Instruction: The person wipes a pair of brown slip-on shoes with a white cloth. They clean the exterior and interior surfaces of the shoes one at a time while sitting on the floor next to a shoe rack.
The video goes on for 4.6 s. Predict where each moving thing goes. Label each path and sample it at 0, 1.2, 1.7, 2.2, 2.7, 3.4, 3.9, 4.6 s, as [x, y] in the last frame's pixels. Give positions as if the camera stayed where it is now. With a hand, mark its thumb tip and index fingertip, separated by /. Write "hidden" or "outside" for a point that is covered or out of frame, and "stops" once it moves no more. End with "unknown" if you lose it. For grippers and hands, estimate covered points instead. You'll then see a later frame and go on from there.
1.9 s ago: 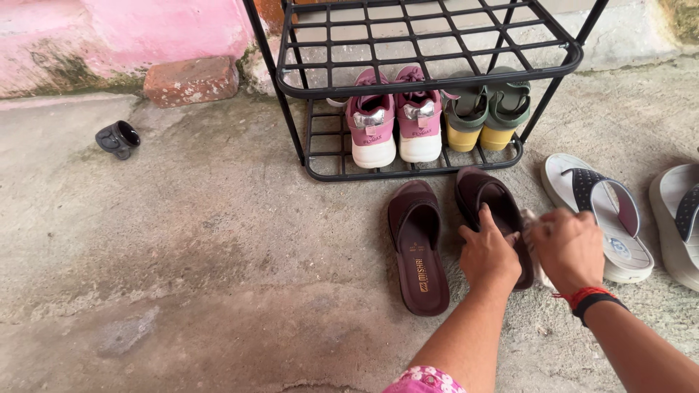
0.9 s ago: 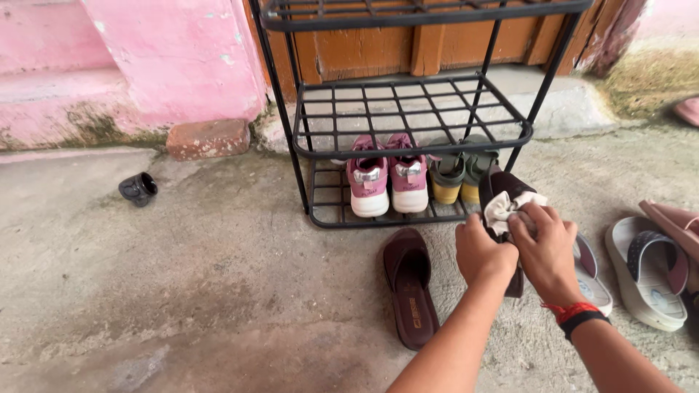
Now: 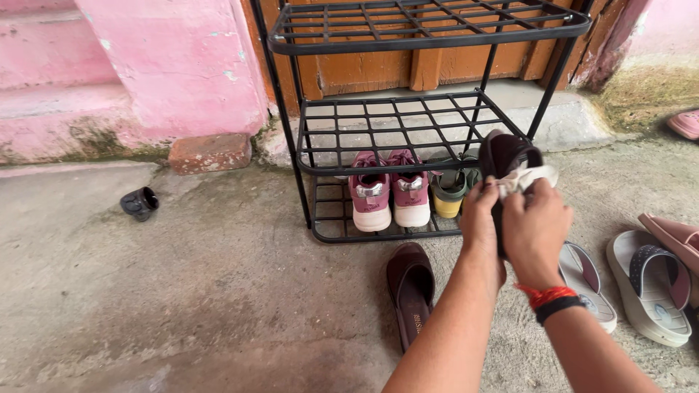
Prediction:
dark brown slip-on sandal: [506, 188] [543, 232] [541, 227] [542, 223] [551, 221] [540, 222] [555, 221] [553, 254]
white cloth: [524, 180] [547, 202] [548, 207] [553, 210] [568, 207] [556, 222] [570, 213] [547, 218]
left hand: [492, 187]/[496, 182] [527, 223]/[521, 216] [530, 217]/[520, 209] [528, 213]/[517, 205] [537, 216]/[533, 206] [529, 215]/[521, 206] [546, 218]/[535, 208] [545, 247]/[543, 242]
right hand: [515, 195]/[525, 202] [557, 206]/[567, 210] [548, 226]/[564, 231] [550, 224]/[565, 215] [561, 211]/[578, 197] [551, 232]/[569, 221] [565, 221]/[588, 206] [555, 220]/[551, 206]

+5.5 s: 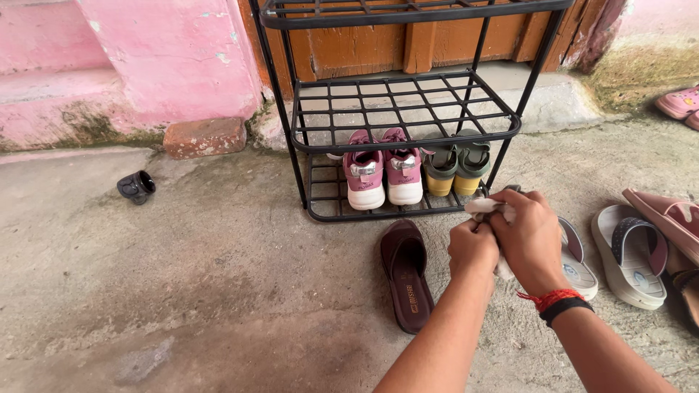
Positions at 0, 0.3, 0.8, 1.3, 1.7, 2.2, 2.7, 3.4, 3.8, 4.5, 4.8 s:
dark brown slip-on sandal: [494, 224] [510, 227] [504, 223] [502, 217] [496, 206] [504, 218] [502, 223] [515, 237] [520, 213] [497, 211] [511, 214]
white cloth: [487, 207] [514, 196] [509, 193] [492, 197] [490, 187] [506, 186] [506, 199] [503, 203] [536, 190] [499, 186] [511, 184]
left hand: [487, 225]/[491, 227] [499, 223]/[499, 217] [492, 216]/[494, 212] [487, 213]/[488, 213] [474, 193]/[477, 194] [493, 189]/[506, 202] [490, 193]/[501, 191] [505, 202]/[499, 218] [538, 234]/[514, 198] [494, 193]/[486, 194] [508, 212]/[507, 198]
right hand: [494, 214]/[493, 197] [520, 202]/[522, 183] [518, 196]/[516, 178] [497, 205]/[499, 187] [497, 196]/[499, 177] [513, 194]/[520, 183] [500, 202]/[505, 195] [515, 199]/[519, 196] [536, 186]/[542, 183] [497, 185]/[505, 181] [512, 175]/[520, 170]

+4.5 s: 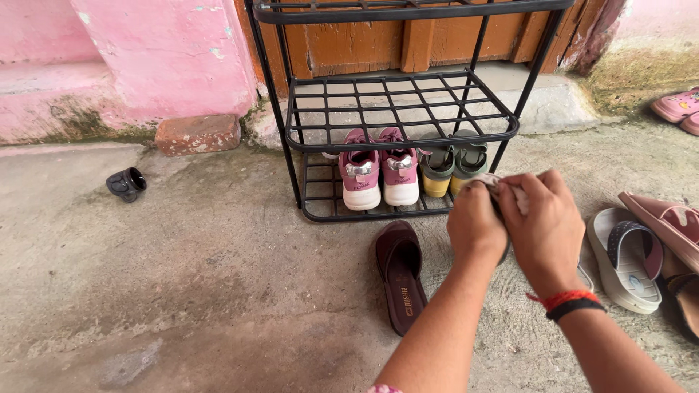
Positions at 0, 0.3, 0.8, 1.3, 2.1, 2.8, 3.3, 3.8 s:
dark brown slip-on sandal: [499, 213] [514, 216] [495, 207] [486, 209] [496, 202] [506, 204] [513, 203] [508, 205]
white cloth: [502, 188] [514, 186] [506, 191] [497, 190] [522, 186] [514, 180] [548, 189] [554, 193]
left hand: [496, 195]/[488, 195] [511, 214]/[509, 200] [493, 201]/[482, 186] [500, 214]/[476, 179] [512, 197]/[449, 200] [505, 179]/[465, 193] [505, 182]/[472, 195] [492, 181]/[468, 196]
right hand: [501, 187]/[509, 182] [516, 176]/[524, 171] [503, 185]/[509, 177] [507, 186]/[516, 185] [521, 177]/[536, 176] [508, 172]/[521, 170] [555, 183]/[566, 188] [561, 187]/[573, 191]

